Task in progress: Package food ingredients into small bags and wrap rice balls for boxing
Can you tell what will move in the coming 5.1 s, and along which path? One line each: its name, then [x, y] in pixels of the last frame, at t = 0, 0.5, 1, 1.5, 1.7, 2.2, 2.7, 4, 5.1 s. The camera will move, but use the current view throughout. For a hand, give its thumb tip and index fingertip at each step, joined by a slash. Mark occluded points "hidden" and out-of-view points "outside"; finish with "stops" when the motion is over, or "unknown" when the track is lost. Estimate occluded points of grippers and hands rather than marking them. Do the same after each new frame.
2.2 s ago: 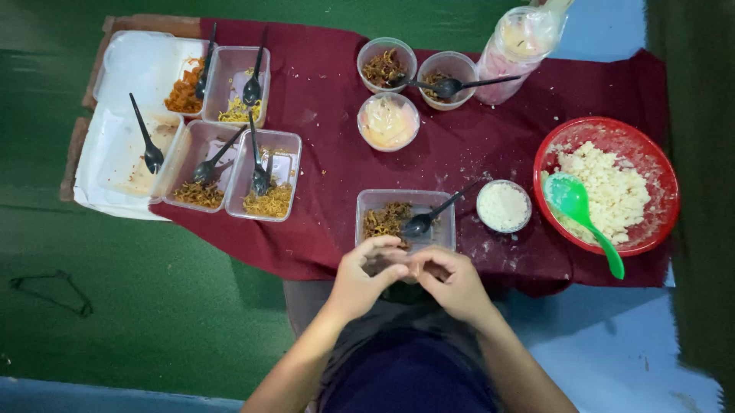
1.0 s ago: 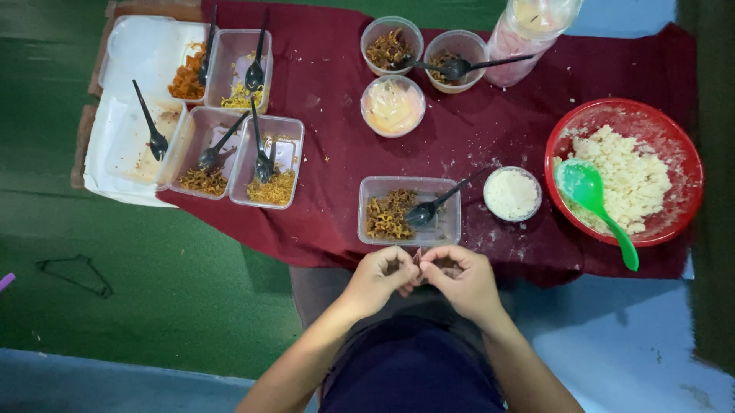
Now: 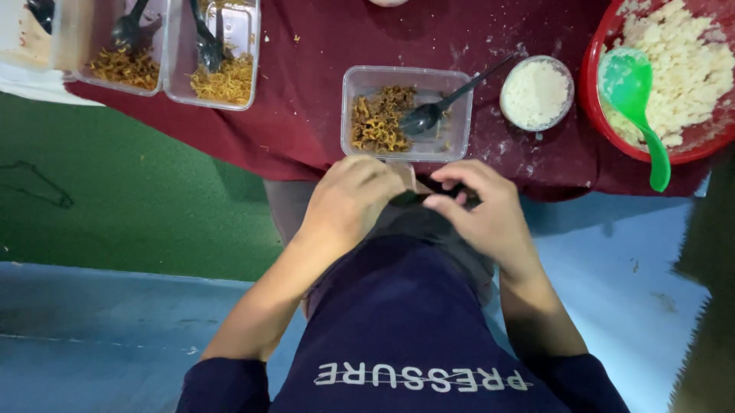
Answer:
small clear zip bag: [404, 178] [401, 181] [354, 129] [359, 118] [361, 118] [366, 115] [379, 110] [389, 114] [360, 107]
black plastic spork: [448, 101] [448, 101] [453, 89] [438, 111] [458, 116] [434, 128] [480, 111] [461, 108] [425, 131]
left hand: [397, 178]/[401, 178] [395, 197]/[395, 194] [335, 142]/[336, 140] [344, 129]/[344, 123] [347, 128]/[348, 122] [352, 127]/[354, 123] [374, 120]/[371, 118] [377, 119]/[386, 110] [344, 115]/[344, 112]
right hand: [424, 197]/[432, 176] [473, 115]/[482, 98] [478, 77]/[477, 78] [469, 107]/[461, 106] [490, 103]/[481, 109] [457, 115]/[451, 115] [527, 106]/[515, 103] [496, 105]/[486, 107] [449, 122]/[443, 120]

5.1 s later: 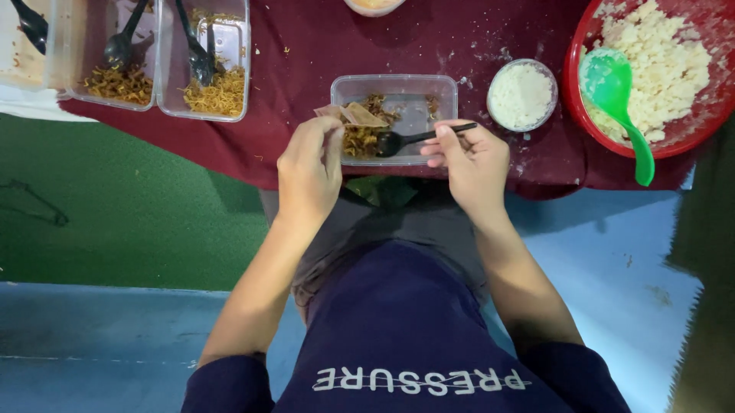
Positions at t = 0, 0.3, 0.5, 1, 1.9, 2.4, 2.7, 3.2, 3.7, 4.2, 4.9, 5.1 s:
small clear zip bag: [354, 116] [353, 116] [353, 113] [384, 128] [381, 129] [363, 126] [358, 132] [358, 133] [378, 128] [375, 135] [386, 139] [379, 121]
black plastic spork: [418, 137] [418, 137] [437, 131] [450, 114] [424, 138] [461, 109] [433, 119] [439, 118] [459, 122] [432, 137] [420, 125] [481, 100]
left hand: [338, 124]/[338, 121] [339, 125]/[339, 122] [345, 121]/[340, 117] [386, 131]/[384, 123] [381, 135]/[389, 134] [355, 133]/[350, 126] [352, 138]/[345, 137] [352, 136]/[345, 136] [376, 131]/[372, 132] [374, 132]/[367, 135] [385, 131]/[376, 129] [374, 115]/[364, 116]
right hand: [441, 127]/[435, 125] [446, 127]/[436, 126] [470, 119]/[459, 119] [477, 113]/[472, 110] [445, 138]/[440, 140] [486, 101]/[477, 101] [459, 109]/[447, 111] [466, 107]/[456, 106] [496, 118]/[482, 118] [455, 134]/[446, 133] [438, 120]/[430, 119] [521, 89]/[522, 81]

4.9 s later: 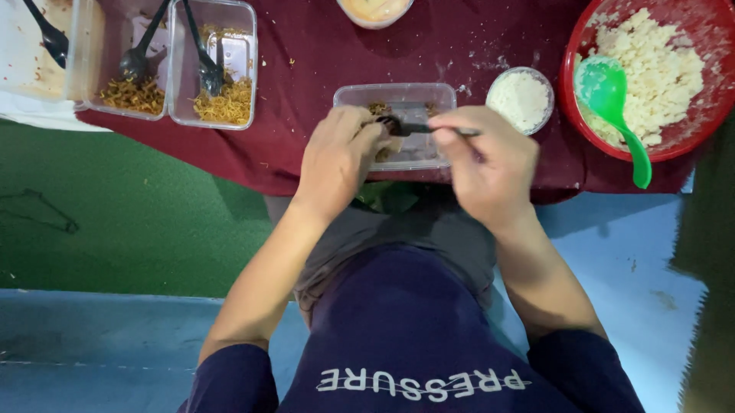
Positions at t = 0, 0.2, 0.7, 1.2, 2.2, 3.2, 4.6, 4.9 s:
small clear zip bag: [388, 145] [381, 127] [375, 105] [405, 160] [422, 163] [436, 153] [338, 104] [338, 104]
clear rectangular tub of brown noodles: [395, 125] [395, 125] [395, 125] [395, 125] [396, 125] outside outside outside
black plastic spork: [420, 128] [476, 106] outside stops
left hand: [387, 136]/[378, 135] [376, 122]/[367, 122] [366, 92]/[365, 95] [408, 164]/[404, 156] [360, 123]/[345, 118] outside outside outside
right hand: [437, 124]/[430, 124] [517, 94]/[518, 87] [480, 128]/[513, 108] [415, 161]/[415, 159] [429, 158]/[429, 158] [458, 152]/[456, 143] [362, 46]/[359, 23] [228, 17]/outside

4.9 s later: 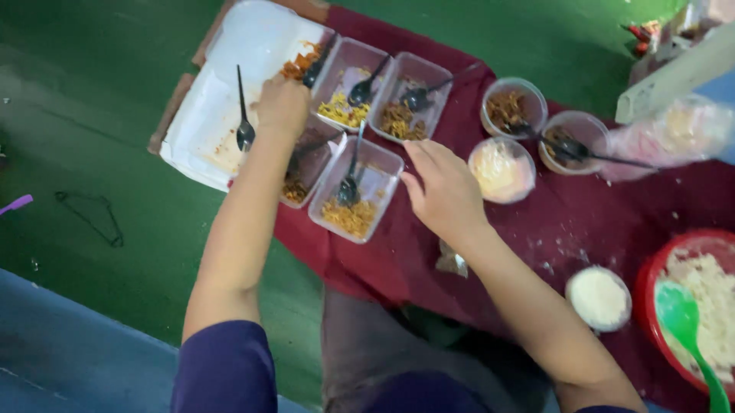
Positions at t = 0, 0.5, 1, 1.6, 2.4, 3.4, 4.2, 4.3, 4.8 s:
small clear zip bag: [451, 260] [451, 260] [451, 260] [536, 237] stops
clear rectangular tub of orange noodles: [303, 60] [303, 52] [318, 78] [447, 246] [478, 279] [472, 274] stops
small clear zip bag: hidden hidden hidden hidden hidden hidden [482, 154] [487, 160] [457, 174]
left hand: [297, 106]/[300, 104] [298, 94]/[297, 96] [311, 111]/[301, 119] [411, 294]/[410, 287] [443, 250]/[453, 243] [520, 149]/[511, 154] [482, 165]/[480, 153] [484, 173]/[487, 160] [437, 181]/[435, 175]
right hand: [406, 174]/[405, 143] [372, 148]/[377, 117] [497, 212]/[505, 214] [530, 260]/[552, 234] [555, 251]/[568, 235] [564, 327]/[569, 313] [537, 246]/[573, 208] [538, 216]/[563, 186] [509, 193]/[515, 182]

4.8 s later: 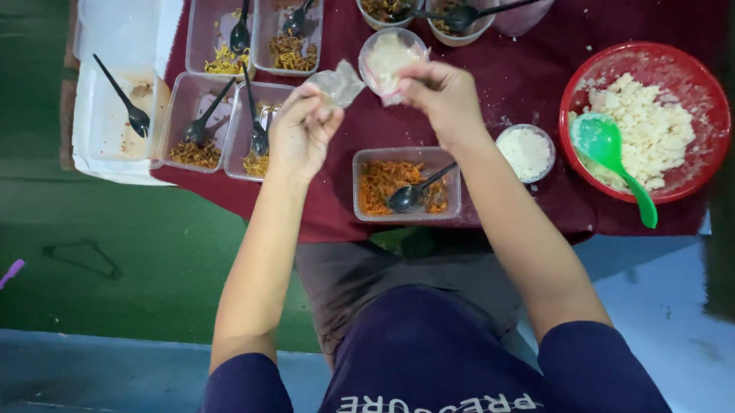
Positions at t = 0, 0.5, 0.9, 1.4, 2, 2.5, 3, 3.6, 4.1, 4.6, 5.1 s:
small clear zip bag: [336, 86] [320, 142] [362, 209] [421, 236] [416, 207] [413, 210] [440, 220] [427, 234] [443, 274] [426, 261] [413, 263]
small clear zip bag with red strip: [396, 83] [383, 72] [397, 71] stops
left hand: [321, 100]/[315, 94] [301, 151]/[300, 145] [350, 213]/[349, 201] [399, 228]/[396, 225] [388, 207]/[387, 206] [383, 211]/[383, 210] [418, 241]/[420, 239] [419, 252]/[408, 258] [427, 293]/[429, 288] [418, 272]/[422, 270] [413, 272]/[411, 271]
right hand: [397, 88]/[397, 73] [391, 79]/[388, 82] [379, 200]/[370, 145] [435, 230]/[433, 226] [440, 231]/[454, 186] [447, 201]/[447, 197] [425, 243]/[428, 233] [437, 254]/[435, 252] [451, 268]/[446, 269] [442, 266]/[442, 249] [456, 199]/[470, 171]

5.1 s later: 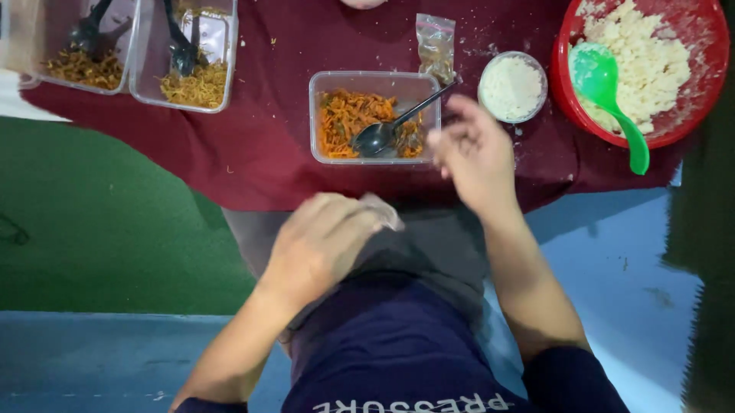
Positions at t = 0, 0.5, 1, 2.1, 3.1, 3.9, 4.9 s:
black plastic spork: [396, 123] [401, 107] [434, 98] [438, 105] [431, 118] [413, 102] [405, 122]
small clear zip bag: [382, 212] [327, 133] [336, 127] [365, 123] [372, 127] [353, 115] [338, 113]
left hand: [382, 223]/[381, 221] [320, 141]/[321, 138] [328, 135]/[331, 131] [366, 136]/[362, 136] [367, 137]/[363, 129] [337, 123]/[338, 118] [323, 123]/[323, 122]
right hand: [433, 138]/[450, 105] [431, 71]/[435, 62] [477, 90]/[468, 84] [502, 96]/[491, 92] [479, 119]/[469, 114] [447, 105]/[440, 101] [454, 106]/[441, 104]

